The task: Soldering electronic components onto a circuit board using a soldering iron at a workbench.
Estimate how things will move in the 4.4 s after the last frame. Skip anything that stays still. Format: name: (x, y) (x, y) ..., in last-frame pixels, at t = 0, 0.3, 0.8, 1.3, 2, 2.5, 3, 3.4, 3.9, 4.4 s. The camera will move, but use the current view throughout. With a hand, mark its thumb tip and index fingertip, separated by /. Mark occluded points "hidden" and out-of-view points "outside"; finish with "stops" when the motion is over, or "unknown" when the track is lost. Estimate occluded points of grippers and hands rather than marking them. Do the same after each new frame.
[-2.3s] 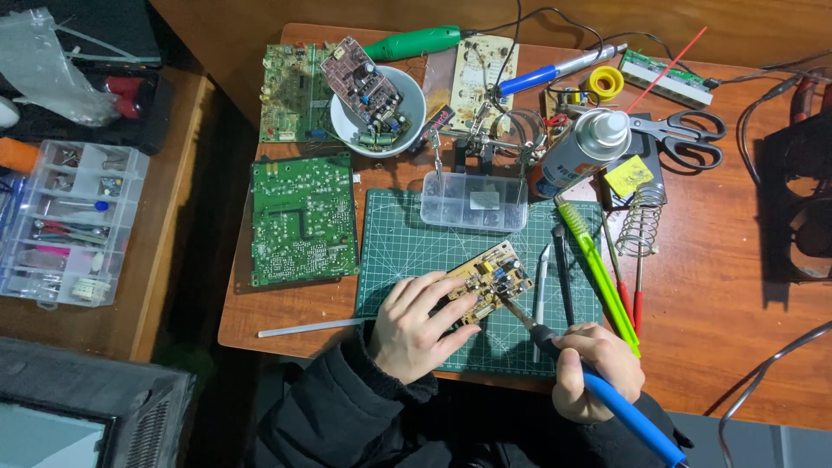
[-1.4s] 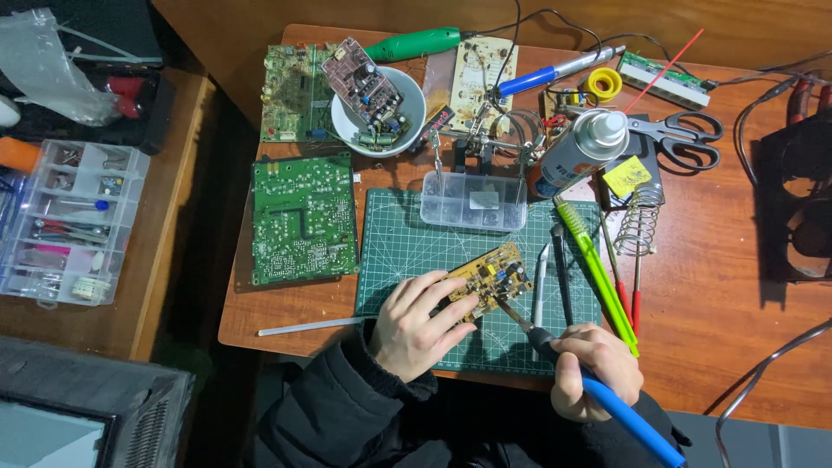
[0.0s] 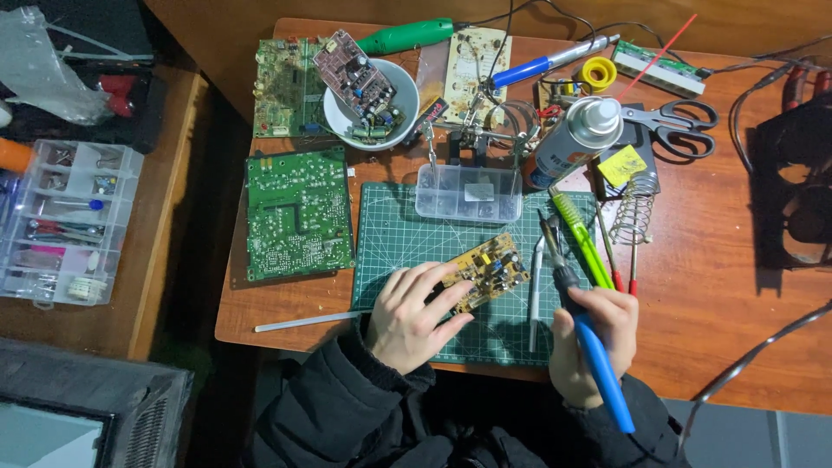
blue-handled soldering iron: (582, 325) (590, 330) (647, 362) (640, 282) (616, 269) stops
small yellow circuit board: (481, 274) (477, 273) (475, 267) (477, 264) (451, 262) stops
black curved tweezers: hidden hidden hidden (425, 268) (400, 275) (396, 280) (398, 287) (395, 283) (389, 276) (379, 268)
left hand: (473, 311)/(467, 283) (466, 310)/(463, 278) (467, 300)/(458, 269) (453, 310)/(448, 282) (420, 300)/(407, 283) (419, 304)/(406, 287) (403, 295)/(397, 285) (382, 280)/(395, 281) (395, 295)/(392, 293) (400, 284)/(391, 285)
right hand: (561, 318)/(575, 294) (569, 323)/(587, 294) (633, 357)/(647, 331) (631, 287)/(646, 253) (519, 299)/(533, 281) (522, 301)/(533, 289) (524, 301)/(529, 286) (525, 299)/(531, 288) (526, 299)/(535, 283) (527, 297)/(537, 280)

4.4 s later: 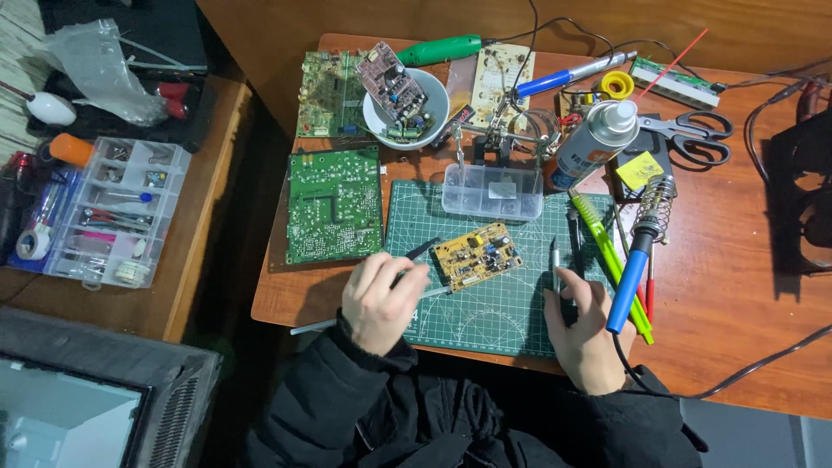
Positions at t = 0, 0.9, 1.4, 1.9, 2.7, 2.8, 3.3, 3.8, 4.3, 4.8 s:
silver craft knife: (556, 281) (548, 293) (549, 322) (541, 331) (521, 356) (520, 356) (520, 355) (517, 354) (514, 355) (510, 353)
translucent white glue stick: (333, 322) (399, 321) (404, 315) (402, 321) (407, 321) stops
left hand: (428, 271)/(421, 270) (486, 297)/(488, 304) (497, 300)/(476, 308) (492, 304)/(478, 305) (491, 297)/(477, 317) (492, 296)/(479, 313) (495, 301)/(479, 315) (492, 300)/(481, 314) (489, 303)/(480, 317) (485, 301)/(480, 316)
right hand: (549, 289)/(559, 273) (545, 303)/(536, 290) (520, 329)/(538, 327) (530, 338)/(525, 317) (504, 343)/(518, 352) (504, 345)/(517, 355) (505, 342)/(520, 356) (502, 343)/(517, 355) (501, 334)/(520, 354) (502, 325)/(512, 348)

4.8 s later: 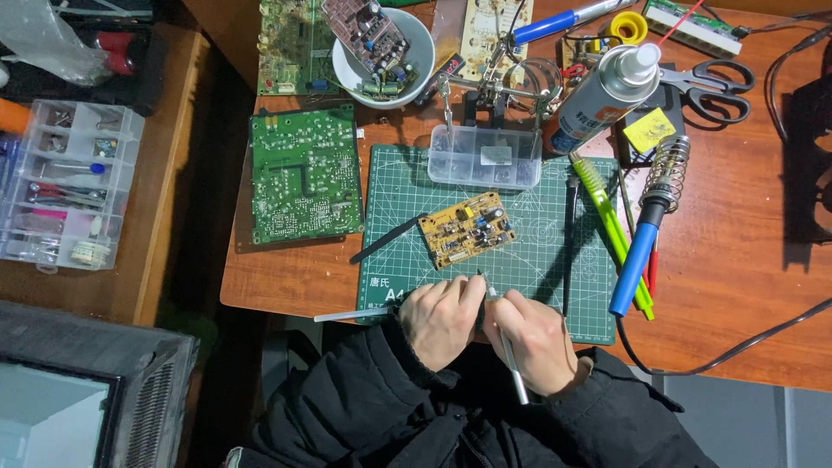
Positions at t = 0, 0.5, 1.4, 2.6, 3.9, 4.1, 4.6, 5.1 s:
silver craft knife: (503, 337) (509, 339) (500, 335) (534, 337) (560, 293) (551, 276) stops
translucent white glue stick: (391, 311) (389, 312) (387, 311) (330, 316) (309, 280) (328, 270) stops
black curved tweezers: (383, 241) (383, 241) (383, 241) (383, 241) (400, 234) (417, 242) (428, 244) (438, 246)
left hand: (476, 280)/(470, 297) (479, 279)/(465, 300) (467, 284)/(466, 302) (417, 250)/(417, 250) (390, 237)/(396, 225) (411, 252)/(416, 247) (426, 229)/(440, 208) (447, 237)/(457, 225)
right hand: (494, 306)/(504, 330) (501, 318)/(522, 346) (500, 309)/(504, 329) (531, 314)/(539, 341) (593, 327)/(546, 258) (562, 275)/(540, 248) (560, 274)/(583, 247) (578, 278)/(599, 271)

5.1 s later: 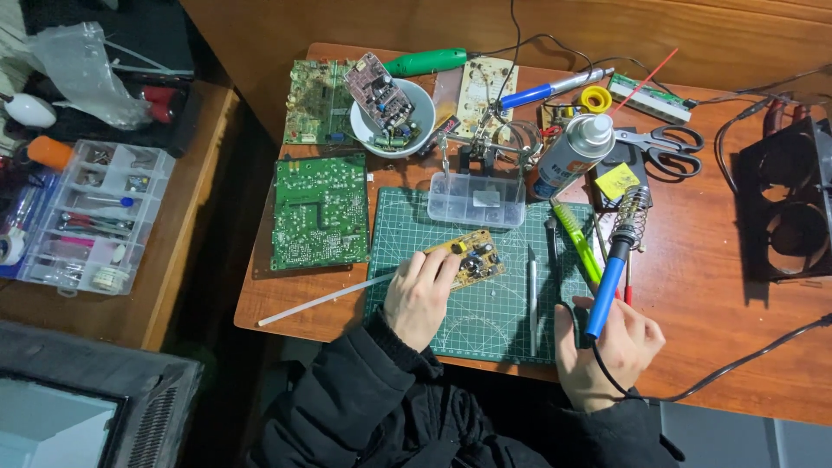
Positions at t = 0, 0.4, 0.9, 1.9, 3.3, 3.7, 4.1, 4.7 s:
blue-handled soldering iron: (612, 270) (606, 269) (625, 322) (558, 286) (551, 293) (553, 295) (564, 307) (577, 320)
black curved tweezers: (437, 275) (444, 277) (464, 304) (463, 300) (469, 299) (463, 296) (449, 291) (450, 292)
left hand: (445, 269)/(454, 258) (460, 266)/(464, 261) (458, 295)/(463, 293) (463, 304)/(453, 306) (462, 307)/(460, 308) (459, 303)/(456, 305) (444, 294)/(438, 287) (445, 296)/(441, 287)
right hand: (561, 307)/(579, 301) (572, 291)/(598, 258) (605, 336)/(612, 331) (579, 319)/(550, 269) (576, 319)/(550, 280) (574, 318)/(547, 276) (566, 314)/(556, 283) (619, 335)/(563, 287)

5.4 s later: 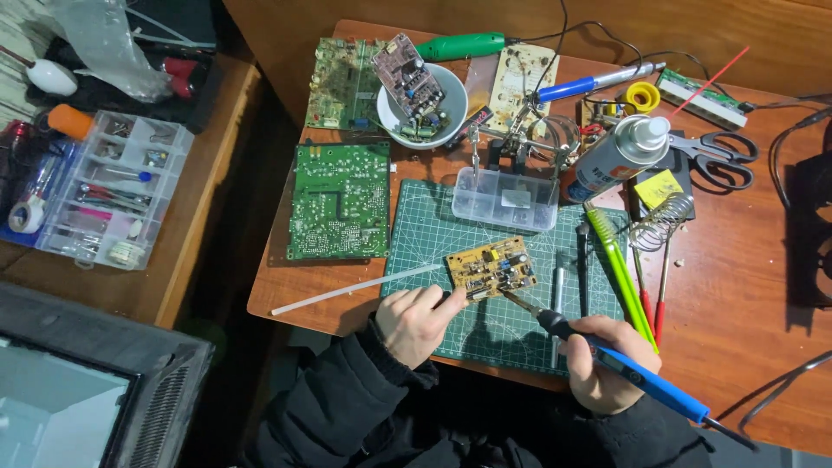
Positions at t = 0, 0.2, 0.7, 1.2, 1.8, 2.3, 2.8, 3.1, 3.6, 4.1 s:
blue-handled soldering iron: (599, 352) (595, 350) (599, 347) (601, 347) (588, 348) (585, 350) (584, 352) stops
right hand: (575, 336)/(579, 323) (565, 336)/(569, 321) (572, 333)/(572, 320) (568, 333)/(590, 330) (551, 335)/(569, 324) (548, 332)/(565, 325) (547, 336)/(571, 329) (548, 334)/(566, 331) stops

